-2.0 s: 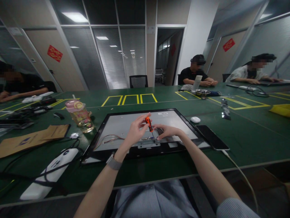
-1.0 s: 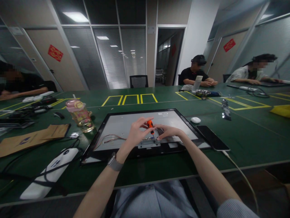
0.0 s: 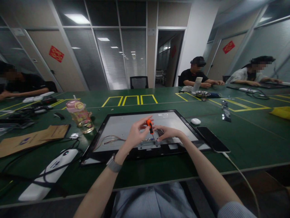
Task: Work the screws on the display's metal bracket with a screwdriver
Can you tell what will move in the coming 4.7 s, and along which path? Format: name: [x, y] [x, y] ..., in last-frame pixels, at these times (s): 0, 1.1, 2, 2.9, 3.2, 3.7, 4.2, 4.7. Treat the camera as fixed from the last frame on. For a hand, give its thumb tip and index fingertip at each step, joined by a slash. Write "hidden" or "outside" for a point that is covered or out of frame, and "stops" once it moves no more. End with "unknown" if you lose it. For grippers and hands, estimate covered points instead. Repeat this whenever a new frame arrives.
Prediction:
orange and black screwdriver: [151, 129] [151, 128] [150, 128] [142, 126] [143, 127] [143, 127] [140, 129] [140, 130]
left hand: [150, 127]/[152, 116] [150, 126]/[153, 116] [150, 125]/[151, 116] [146, 123]/[145, 116] [146, 123]/[145, 116] [147, 124]/[146, 118] [142, 120]/[144, 119] [142, 122]/[143, 121]

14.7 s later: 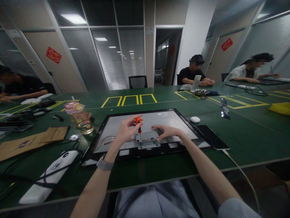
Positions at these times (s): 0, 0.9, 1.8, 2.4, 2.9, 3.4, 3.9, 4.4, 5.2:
orange and black screwdriver: [140, 128] [145, 128] [151, 129] stops
left hand: [141, 124]/[142, 115] [144, 123]/[143, 118] [149, 127]/[152, 119] [153, 124]/[154, 116] [150, 123]/[152, 118] [150, 124]/[152, 116] [150, 123]/[152, 117] stops

